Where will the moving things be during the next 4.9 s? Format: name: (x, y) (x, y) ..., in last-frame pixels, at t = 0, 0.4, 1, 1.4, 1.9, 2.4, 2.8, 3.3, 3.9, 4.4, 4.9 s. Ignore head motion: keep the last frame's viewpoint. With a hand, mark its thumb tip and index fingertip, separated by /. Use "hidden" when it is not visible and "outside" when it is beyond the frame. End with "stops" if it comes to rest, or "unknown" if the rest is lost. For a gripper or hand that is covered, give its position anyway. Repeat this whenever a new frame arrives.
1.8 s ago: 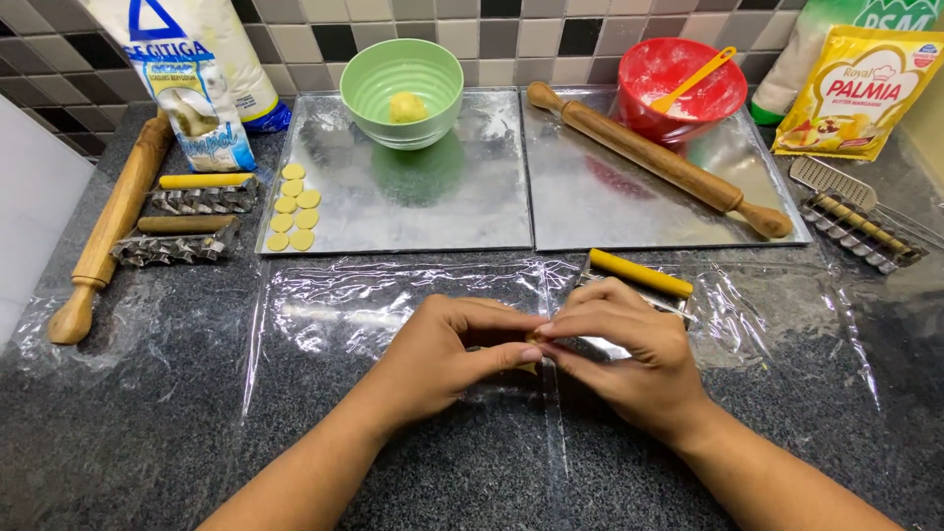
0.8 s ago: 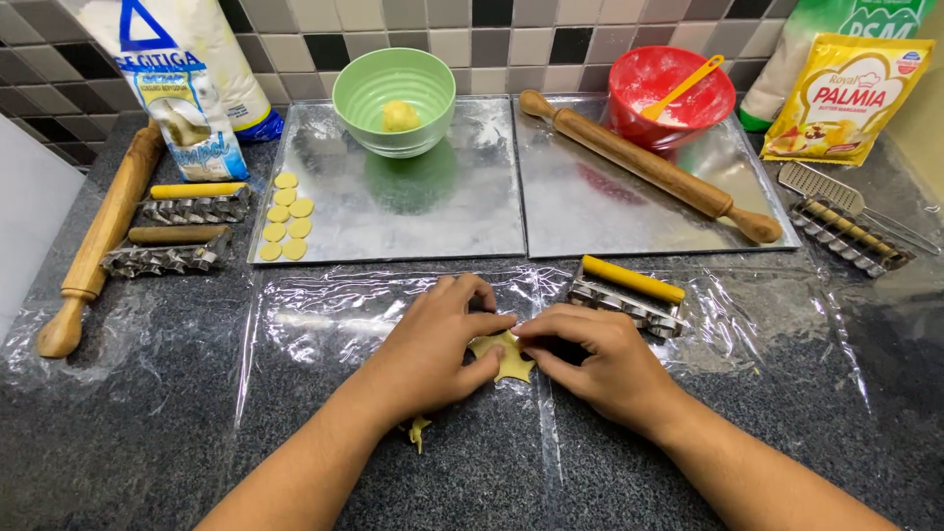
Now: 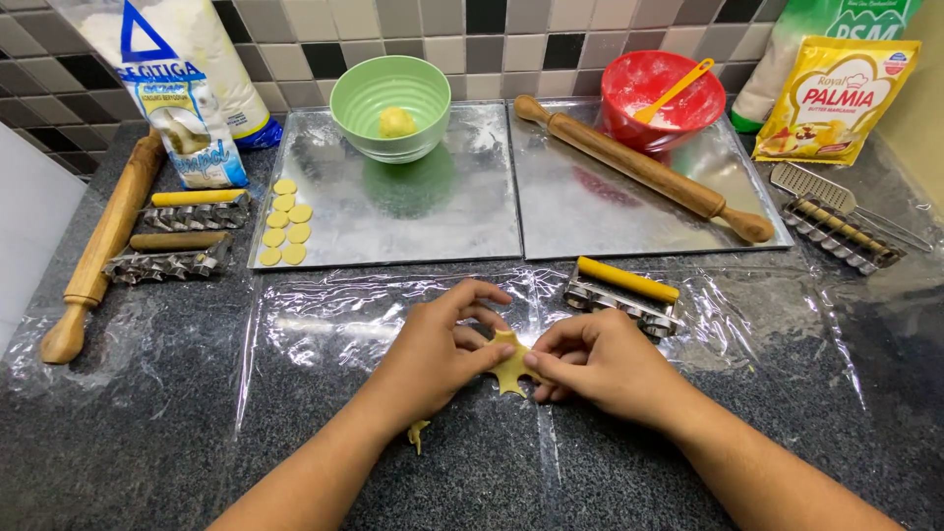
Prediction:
yellow-handled metal rolling cutter: (624, 296) (615, 293) (563, 325) (551, 338) (543, 339) (540, 342) (550, 350) (605, 300) (611, 308) stops
star-shaped flat dough piece: (512, 363) (517, 355) (514, 363) (514, 363) (514, 363) (514, 363) (514, 363) (514, 363) (519, 361) (526, 351) (517, 328)
small round dough disc: hidden hidden hidden hidden hidden hidden hidden hidden hidden (532, 346) (515, 310)
left hand: (507, 357)/(505, 302) (510, 361)/(512, 329) (503, 364)/(515, 284) (495, 367)/(518, 303) (498, 364)/(516, 301) (498, 368)/(518, 285) (476, 351)/(498, 298) (481, 343)/(492, 333) (512, 341)/(507, 317) (508, 341)/(504, 294) (526, 357)/(523, 312)
right hand: (531, 366)/(527, 367) (620, 275)/(611, 260) (566, 327)/(554, 300) (554, 343)/(540, 320) (542, 342)/(529, 322) (536, 350)/(543, 347) (536, 348)/(538, 343) (602, 283)/(598, 266) (583, 294)/(575, 279) (530, 363)/(520, 290) (543, 348)/(529, 268)

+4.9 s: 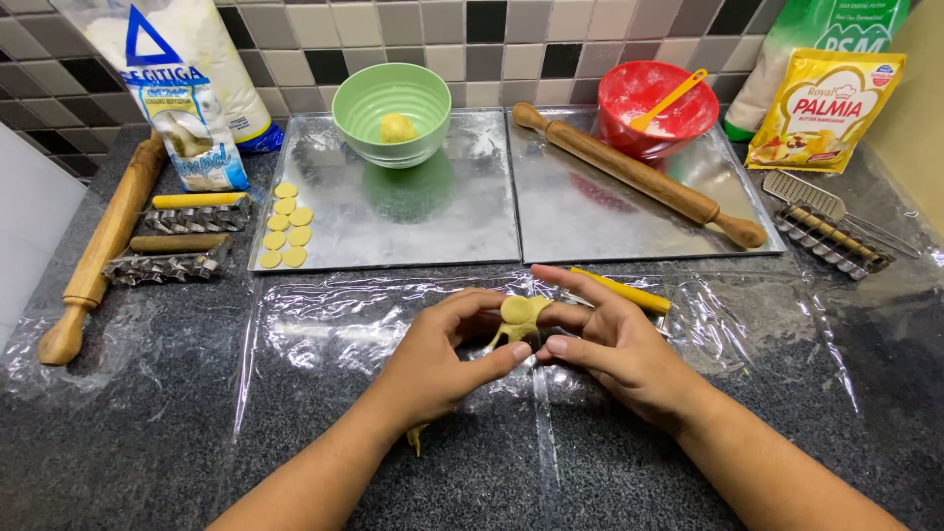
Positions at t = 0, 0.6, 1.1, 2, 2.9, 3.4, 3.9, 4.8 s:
star-shaped flat dough piece: (519, 327) (515, 358) (520, 349) (522, 385) (531, 382) stops
small round dough disc: (516, 310) (530, 353) (536, 336) (588, 288) (521, 323) (521, 325) (519, 328) (295, 226)
left hand: (528, 356)/(524, 312) (530, 378)/(529, 325) (523, 352)/(522, 325) (541, 398)/(538, 396) (524, 332)/(515, 301) (519, 327)/(509, 291) (521, 328)/(506, 284) (292, 224)/(259, 195)
right hand: (544, 347)/(530, 269) (522, 363)/(517, 317) (534, 338)/(526, 318) (591, 288)/(589, 275) (530, 338)/(528, 333) (534, 335)/(531, 329) (531, 359)/(523, 288) (535, 360)/(520, 311)

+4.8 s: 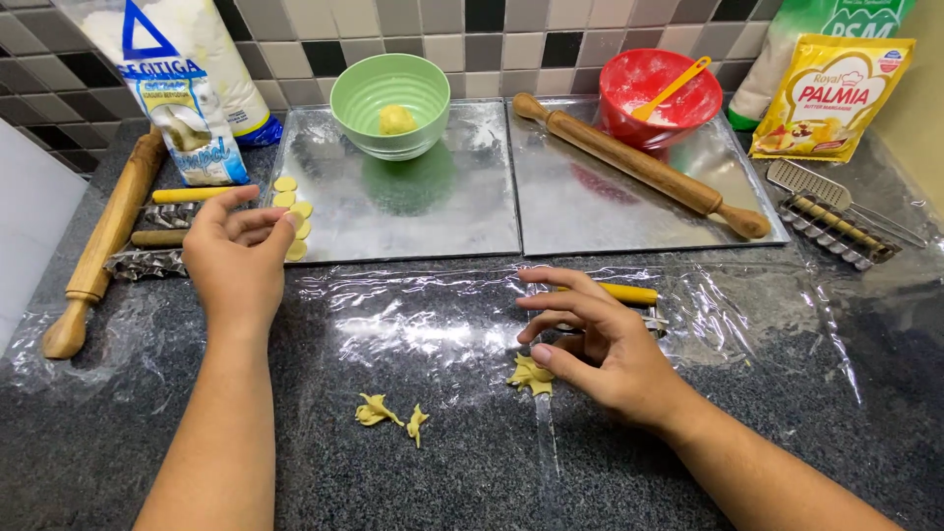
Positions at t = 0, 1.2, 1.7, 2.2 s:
small round dough disc: (293, 220) (312, 192) stops
left hand: (291, 218)/(257, 189) (292, 185)/(304, 174) (292, 187)/(298, 176) (295, 168)/(288, 177)
right hand: (533, 353)/(519, 304) (532, 353)/(516, 328) stops

